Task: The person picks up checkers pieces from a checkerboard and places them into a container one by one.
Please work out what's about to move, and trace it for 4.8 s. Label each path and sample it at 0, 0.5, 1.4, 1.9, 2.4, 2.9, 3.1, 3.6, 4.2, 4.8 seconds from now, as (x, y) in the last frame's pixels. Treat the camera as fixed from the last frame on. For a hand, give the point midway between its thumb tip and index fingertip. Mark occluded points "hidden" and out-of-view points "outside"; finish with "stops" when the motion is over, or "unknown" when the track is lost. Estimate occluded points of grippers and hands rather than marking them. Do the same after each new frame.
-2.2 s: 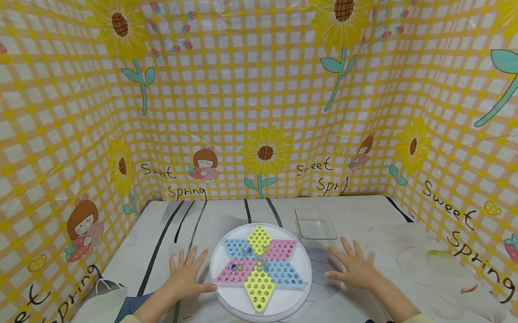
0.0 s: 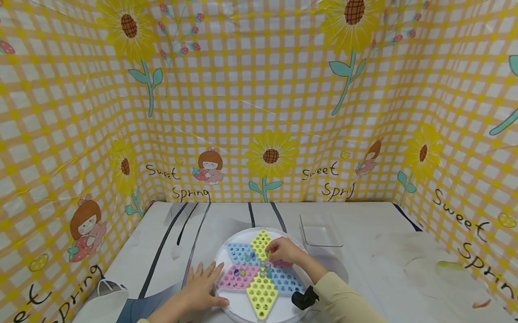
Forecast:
yellow glass marble: (268, 257) (268, 256) (278, 239) (292, 226) (311, 222) (323, 224) (325, 227) (309, 250) stops
right hand: (281, 254) (280, 255) (290, 238) (303, 225) (322, 222) (334, 223) (336, 226) (339, 225) (321, 226) (298, 242)

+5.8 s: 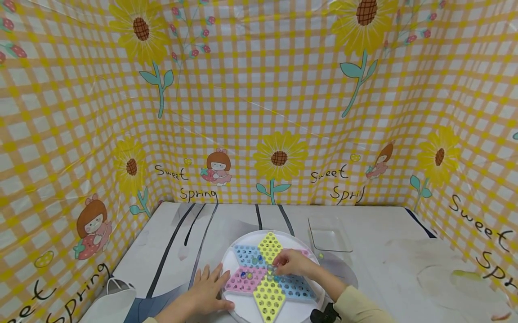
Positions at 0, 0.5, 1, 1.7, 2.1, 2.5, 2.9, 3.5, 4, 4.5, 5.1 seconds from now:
clear glass marble: (275, 269) (275, 269) (276, 268) (287, 255) (297, 246) (308, 241) (319, 238) (332, 238) (334, 239) hidden hidden
right hand: (288, 268) (287, 268) (288, 268) (299, 254) (308, 246) (319, 241) (329, 236) (343, 238) (344, 238) (331, 238) (309, 253)

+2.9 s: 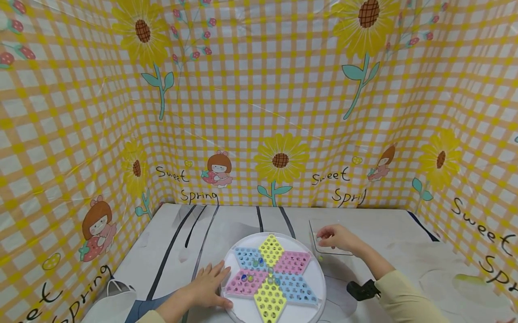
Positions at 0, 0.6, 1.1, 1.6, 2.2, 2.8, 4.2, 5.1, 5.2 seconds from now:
clear glass marble: (320, 240) (333, 241) (334, 242) hidden hidden hidden hidden hidden hidden
light blue glass marble: (278, 281) (278, 281) (278, 281) (278, 281) (278, 281) (278, 281) (279, 278) (296, 254) (302, 247)
right hand: (329, 239) (344, 240) (345, 241) (332, 240) (309, 256) (295, 273) (291, 280) (308, 254) (314, 249)

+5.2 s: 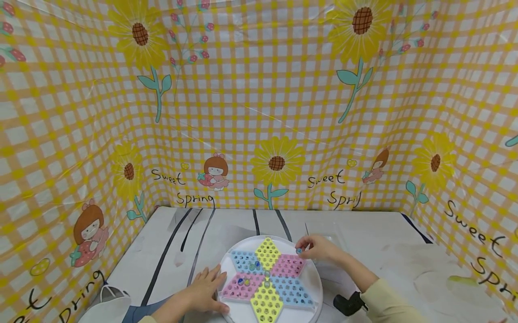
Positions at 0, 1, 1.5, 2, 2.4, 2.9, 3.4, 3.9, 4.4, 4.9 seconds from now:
light blue glass marble: (299, 250) (330, 240) (315, 253) stops
yellow-green glass marble: (267, 283) (267, 283) (267, 283) (267, 283) (267, 283) (267, 283) (268, 281) (268, 281) (275, 273) (287, 259)
right hand: (311, 251) (338, 240) (340, 241) (326, 242) (303, 254) (285, 272) (281, 280) (281, 281) (289, 273) (300, 259)

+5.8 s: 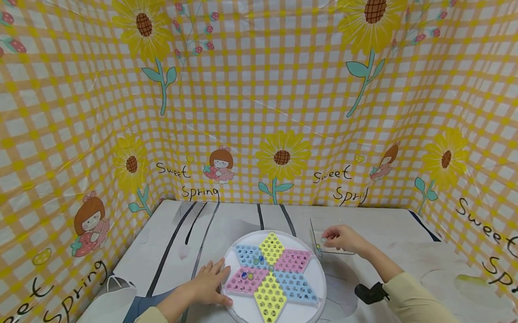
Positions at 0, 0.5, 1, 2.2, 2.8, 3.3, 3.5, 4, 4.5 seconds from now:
green glass marble: (271, 267) (271, 267) (271, 267) (271, 267) (272, 267) (272, 267) (271, 266) (277, 260) (289, 248)
right hand: (335, 240) (342, 239) (341, 238) (294, 253) (287, 265) (285, 268) (286, 268) (289, 260) (302, 247)

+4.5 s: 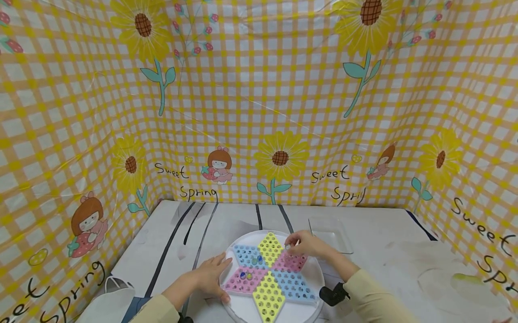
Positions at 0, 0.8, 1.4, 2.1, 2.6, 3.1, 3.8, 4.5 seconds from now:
green glass marble: (287, 248) (315, 236) (322, 237) hidden hidden (320, 238) stops
right hand: (300, 247) (327, 235) (332, 236) (317, 237) (298, 242) (285, 246) (274, 255) (274, 259)

